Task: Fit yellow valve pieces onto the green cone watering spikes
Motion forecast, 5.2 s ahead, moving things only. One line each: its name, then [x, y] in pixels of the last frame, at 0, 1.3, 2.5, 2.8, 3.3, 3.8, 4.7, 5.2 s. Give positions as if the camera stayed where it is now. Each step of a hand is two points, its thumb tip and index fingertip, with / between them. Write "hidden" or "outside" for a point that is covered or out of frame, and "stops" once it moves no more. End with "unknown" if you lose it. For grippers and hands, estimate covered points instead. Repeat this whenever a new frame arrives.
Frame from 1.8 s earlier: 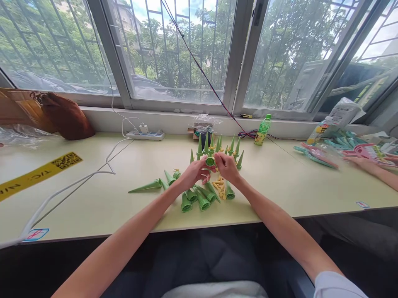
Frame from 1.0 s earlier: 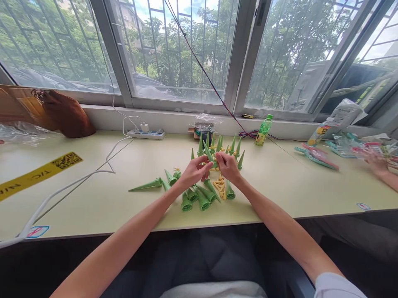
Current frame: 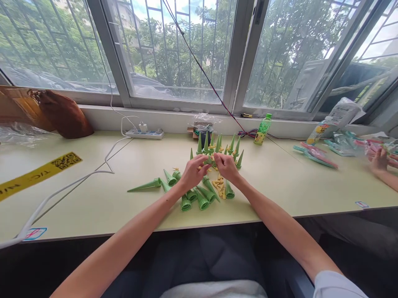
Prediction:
left hand: [211, 164]/[214, 161] [214, 162]/[209, 171] [203, 152]/[206, 166] [206, 152]/[210, 172] [211, 159]/[210, 167] [213, 165]/[212, 163] [207, 153]/[209, 169] [211, 157]/[212, 171]

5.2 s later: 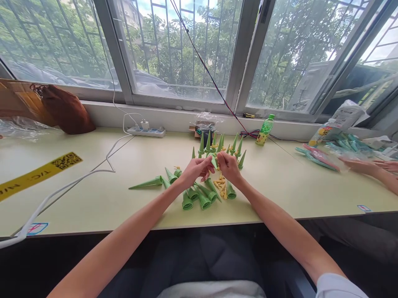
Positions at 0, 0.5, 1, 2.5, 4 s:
left hand: [214, 157]/[214, 170] [216, 164]/[213, 166] [213, 164]/[214, 160] [217, 165]/[212, 170] [215, 162]/[211, 169]

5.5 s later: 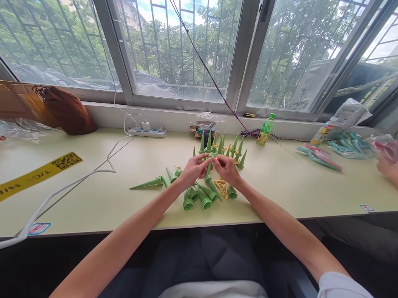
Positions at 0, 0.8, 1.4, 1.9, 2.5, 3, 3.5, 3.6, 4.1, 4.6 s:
green cone watering spike: [209, 168] [210, 167] [209, 168] [209, 170] [206, 167] [198, 176] [202, 180] stops
yellow valve body: [213, 160] [214, 158] [213, 159] [213, 161] [210, 159] hidden hidden hidden [207, 174] [207, 174]
left hand: [214, 159]/[212, 154] [215, 158]/[217, 157] [215, 159]/[214, 154] [215, 160]/[213, 154] [213, 158]/[210, 150] [202, 169]/[202, 160] [203, 171]/[204, 168] [202, 169]/[203, 167] [197, 166]/[199, 165] [195, 166]/[198, 163]
right hand: [211, 159]/[218, 169] [219, 156]/[218, 169] [212, 159]/[217, 169] [212, 160]/[217, 170] [214, 156]/[220, 167] [243, 151]/[239, 164] [230, 157]/[234, 168] [228, 160]/[232, 168] [223, 171]/[221, 169] [223, 171]/[221, 171]

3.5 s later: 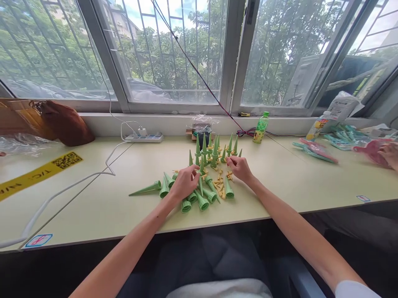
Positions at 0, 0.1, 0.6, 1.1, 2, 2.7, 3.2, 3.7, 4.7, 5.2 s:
green cone watering spike: [200, 182] [200, 183] [200, 182] [200, 182] [200, 182] [203, 177] [206, 167] [203, 172] [203, 176] [203, 177]
yellow valve body: hidden hidden [204, 176] [204, 176] hidden [206, 170] [208, 159] [205, 165] [206, 168] [206, 169]
small yellow valve pin: hidden hidden hidden [218, 169] [217, 168] [212, 165] [211, 159] [212, 161] [208, 168] [208, 168]
left hand: [200, 173]/[201, 170] [199, 171]/[200, 170] [194, 169]/[196, 168] [192, 168]/[195, 166] [201, 176]/[201, 171] [201, 167]/[204, 165] [204, 157]/[207, 154] [201, 163]/[205, 162] [202, 166]/[206, 166] [203, 167]/[207, 166]
right hand: [226, 158]/[231, 168] [224, 161]/[229, 168] [221, 171]/[219, 170] [221, 172]/[218, 172] [219, 165]/[219, 168] [213, 166]/[213, 166] [212, 159]/[212, 159] [213, 162]/[212, 162] [209, 168]/[209, 167] [208, 171]/[208, 169]

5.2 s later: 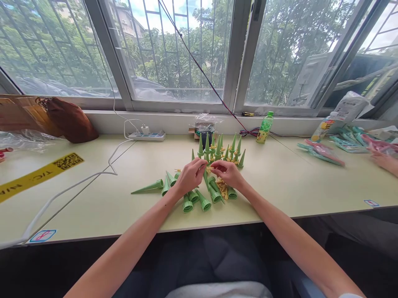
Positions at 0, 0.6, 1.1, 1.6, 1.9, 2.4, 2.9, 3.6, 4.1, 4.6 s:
right hand: [210, 170]/[210, 169] [211, 170]/[211, 171] [211, 168]/[213, 173] [211, 169]/[213, 175] [211, 171]/[211, 169] [212, 169]/[214, 175] [212, 170]/[213, 174] [213, 166]/[218, 177] [212, 169]/[213, 175] [211, 170]/[213, 173]

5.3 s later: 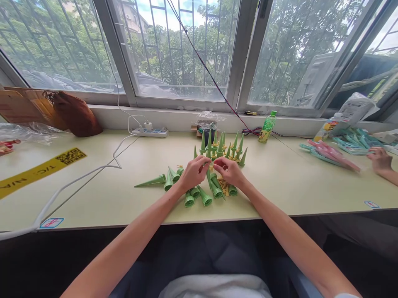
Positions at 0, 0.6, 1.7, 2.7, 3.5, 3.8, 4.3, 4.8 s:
left hand: [210, 165]/[212, 164] [210, 164]/[212, 164] [210, 166]/[213, 164] [213, 171]/[214, 165] stops
right hand: [213, 166]/[214, 167] [214, 167]/[213, 165] [215, 166]/[213, 165] [214, 166]/[213, 166] [214, 165]/[214, 160] stops

